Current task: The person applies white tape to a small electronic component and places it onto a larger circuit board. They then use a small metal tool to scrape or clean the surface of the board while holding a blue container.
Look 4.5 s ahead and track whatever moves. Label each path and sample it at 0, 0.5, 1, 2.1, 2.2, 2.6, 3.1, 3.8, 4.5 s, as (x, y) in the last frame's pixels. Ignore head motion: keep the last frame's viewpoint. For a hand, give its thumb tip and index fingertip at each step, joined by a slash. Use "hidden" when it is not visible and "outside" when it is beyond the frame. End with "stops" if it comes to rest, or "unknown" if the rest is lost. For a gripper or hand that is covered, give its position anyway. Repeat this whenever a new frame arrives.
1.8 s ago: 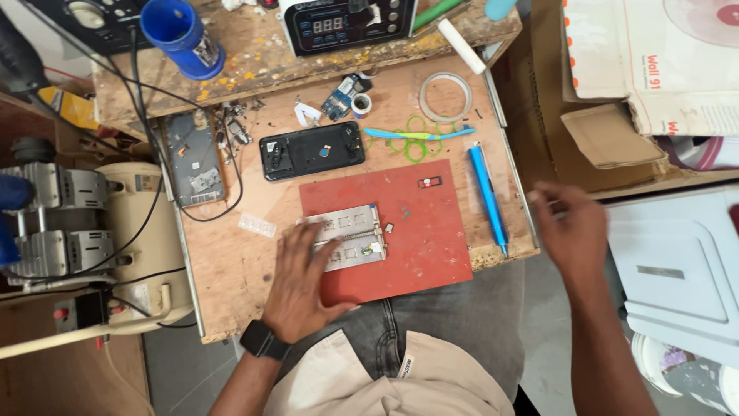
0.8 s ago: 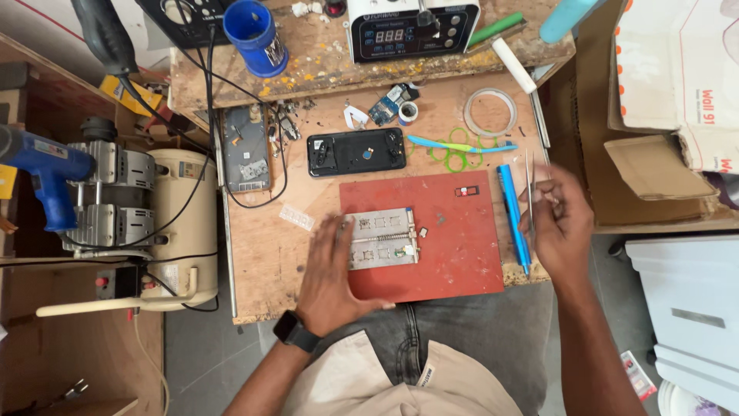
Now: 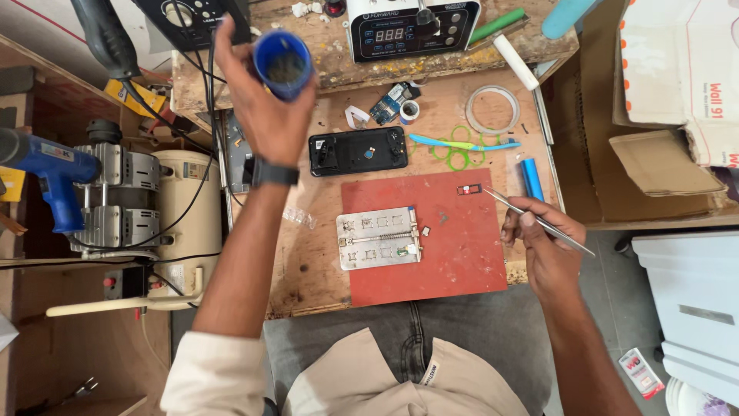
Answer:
blue plastic jar: (283, 65) (294, 231) (297, 240) (316, 248) (317, 248) (323, 248) (324, 247) (297, 234) (295, 233)
metal tweezers: (539, 222) (472, 200) (444, 251) (420, 253) (407, 259) (393, 263) (394, 259) (447, 275) (419, 283)
left hand: (310, 80)/(220, 27) (318, 231)/(279, 209) (326, 238)/(292, 217) (331, 250)/(298, 226) (329, 252)/(302, 229) (329, 252)/(310, 230) (331, 252)/(312, 229) (321, 238)/(280, 216) (320, 234)/(277, 217)
right hand: (522, 216)/(512, 203) (453, 193)/(448, 192) (413, 251)/(431, 244) (407, 255)/(411, 243) (395, 262)/(399, 250) (381, 260)/(379, 252) (382, 256)/(380, 249) (442, 273)/(445, 270) (415, 280)/(417, 276)

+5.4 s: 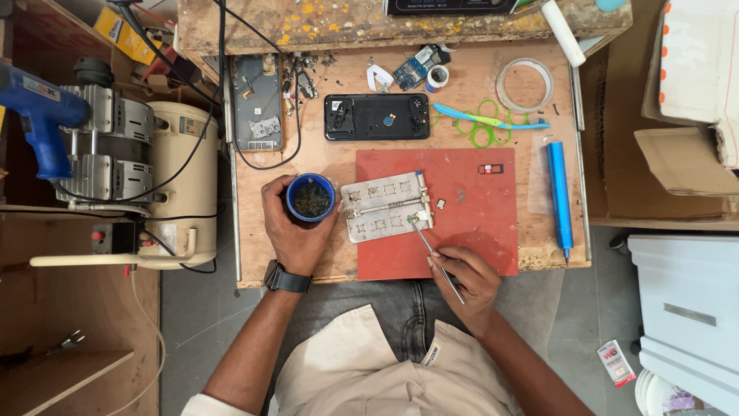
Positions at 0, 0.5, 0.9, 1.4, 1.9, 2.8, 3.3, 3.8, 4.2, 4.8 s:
blue plastic jar: (309, 199) (309, 199) (310, 199) (310, 199) (310, 199) (325, 209) (330, 212) (331, 212) (316, 205) (310, 201)
metal tweezers: (439, 262) (437, 263) (437, 263) (438, 264) (438, 262) (427, 259) (402, 247) (404, 247) (454, 265) (441, 264)
left hand: (339, 201)/(293, 178) (338, 201)/(293, 178) (338, 203)/(293, 178) (340, 203)/(294, 179) (340, 203)/(293, 178) (341, 214)/(313, 187) (332, 221)/(327, 193) (333, 221)/(328, 193) (335, 211)/(304, 182) (336, 204)/(291, 180)
right hand: (434, 259)/(436, 254) (434, 259)/(436, 256) (433, 260)/(435, 256) (433, 259)/(436, 257) (433, 259)/(435, 256) (420, 256)/(423, 250) (393, 244)/(393, 236) (394, 245)/(393, 235) (447, 259)/(451, 254) (437, 259)/(440, 257)

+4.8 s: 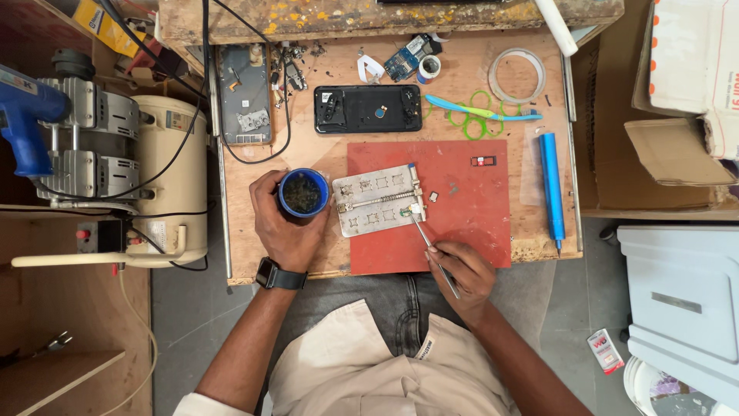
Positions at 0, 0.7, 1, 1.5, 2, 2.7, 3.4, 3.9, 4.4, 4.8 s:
metal tweezers: (435, 257) (434, 258) (435, 259) (434, 260) (433, 258) (435, 260) (433, 258) (468, 229) (446, 209) (436, 203)
right hand: (431, 251)/(434, 249) (427, 252)/(432, 251) (429, 252)/(432, 251) (427, 252)/(432, 251) (426, 251)/(430, 250) (427, 251)/(432, 252) (426, 251)/(431, 252) (469, 240)/(467, 217) (460, 208)/(456, 203) (457, 201)/(446, 202)

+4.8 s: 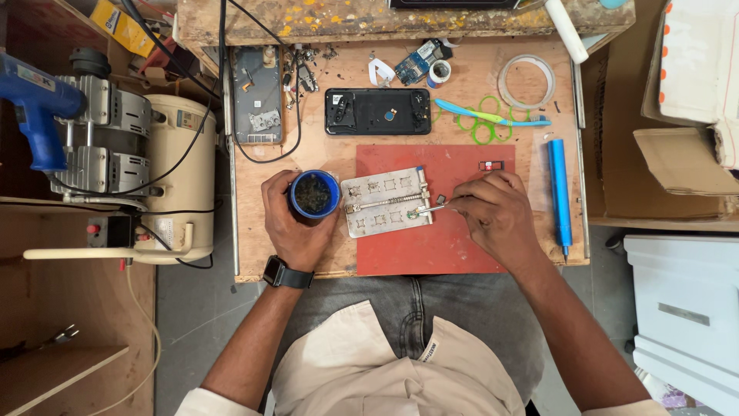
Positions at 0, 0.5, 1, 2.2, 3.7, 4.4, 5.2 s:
blue plastic jar: (314, 195) (314, 196) (314, 196) (326, 206) stops
metal tweezers: (442, 207) (442, 206) (443, 206) (371, 214) (440, 208) (436, 211) (385, 217)
left hand: (337, 201)/(296, 174) (338, 200)/(295, 175) (338, 200)/(295, 175) (328, 217)/(328, 187) (335, 210)/(314, 178) (335, 210)/(314, 181) (334, 217)/(324, 183)
right hand: (463, 206)/(452, 206) (466, 207)/(454, 208) (463, 209)/(453, 209) (390, 218)/(385, 217) (460, 212)/(449, 209) (453, 212)/(446, 207) (402, 223)/(396, 219)

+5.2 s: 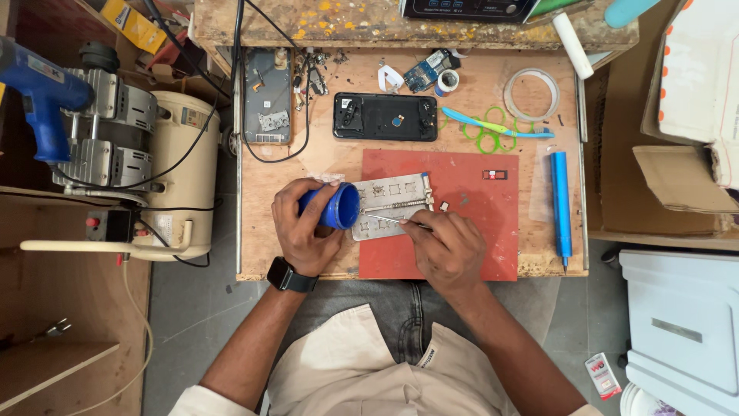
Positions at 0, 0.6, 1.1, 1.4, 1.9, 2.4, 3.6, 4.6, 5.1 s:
blue plastic jar: (334, 206) (334, 206) (332, 204) (331, 204) (332, 206) (332, 206) outside (375, 19) (375, 19)
metal tweezers: (395, 221) (384, 225) (453, 214) (449, 218) (447, 218) (447, 217) (514, 218) (433, 245) (432, 245)
left hand: (342, 218)/(336, 184) (344, 220)/(337, 187) (342, 217)/(330, 182) (344, 215)/(330, 184) (345, 215)/(329, 184) (343, 216)/(329, 185) (393, 2)/outside (377, 244)/(362, 179) (375, 244)/(362, 179)
right hand: (412, 227)/(406, 223) (402, 226)/(400, 223) (466, 214)/(465, 210) (467, 219)/(464, 215) (462, 218)/(458, 213) (461, 218)/(457, 213) (514, 226)/(514, 208) (438, 258)/(433, 265) (438, 260)/(433, 267)

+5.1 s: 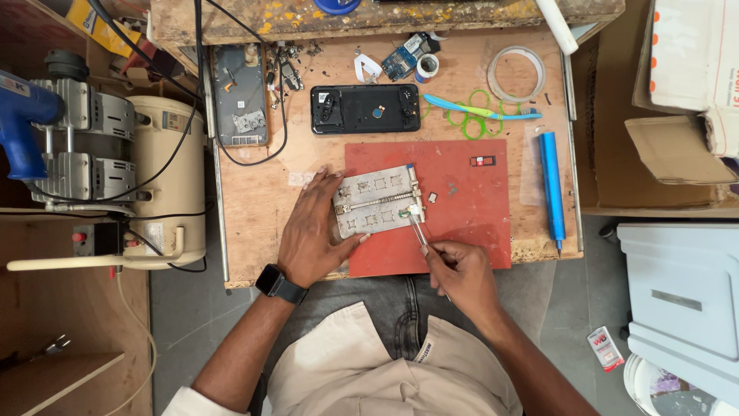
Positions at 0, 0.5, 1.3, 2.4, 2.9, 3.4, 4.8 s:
metal tweezers: (420, 236) (421, 235) (426, 256) (420, 258) (420, 258) (421, 259) (427, 258)
right hand: (427, 250)/(423, 257) (427, 249)/(423, 256) (427, 252)/(424, 243) (416, 252)/(416, 239) (417, 252)/(415, 240) (418, 253)/(416, 241) (424, 250)/(422, 238)

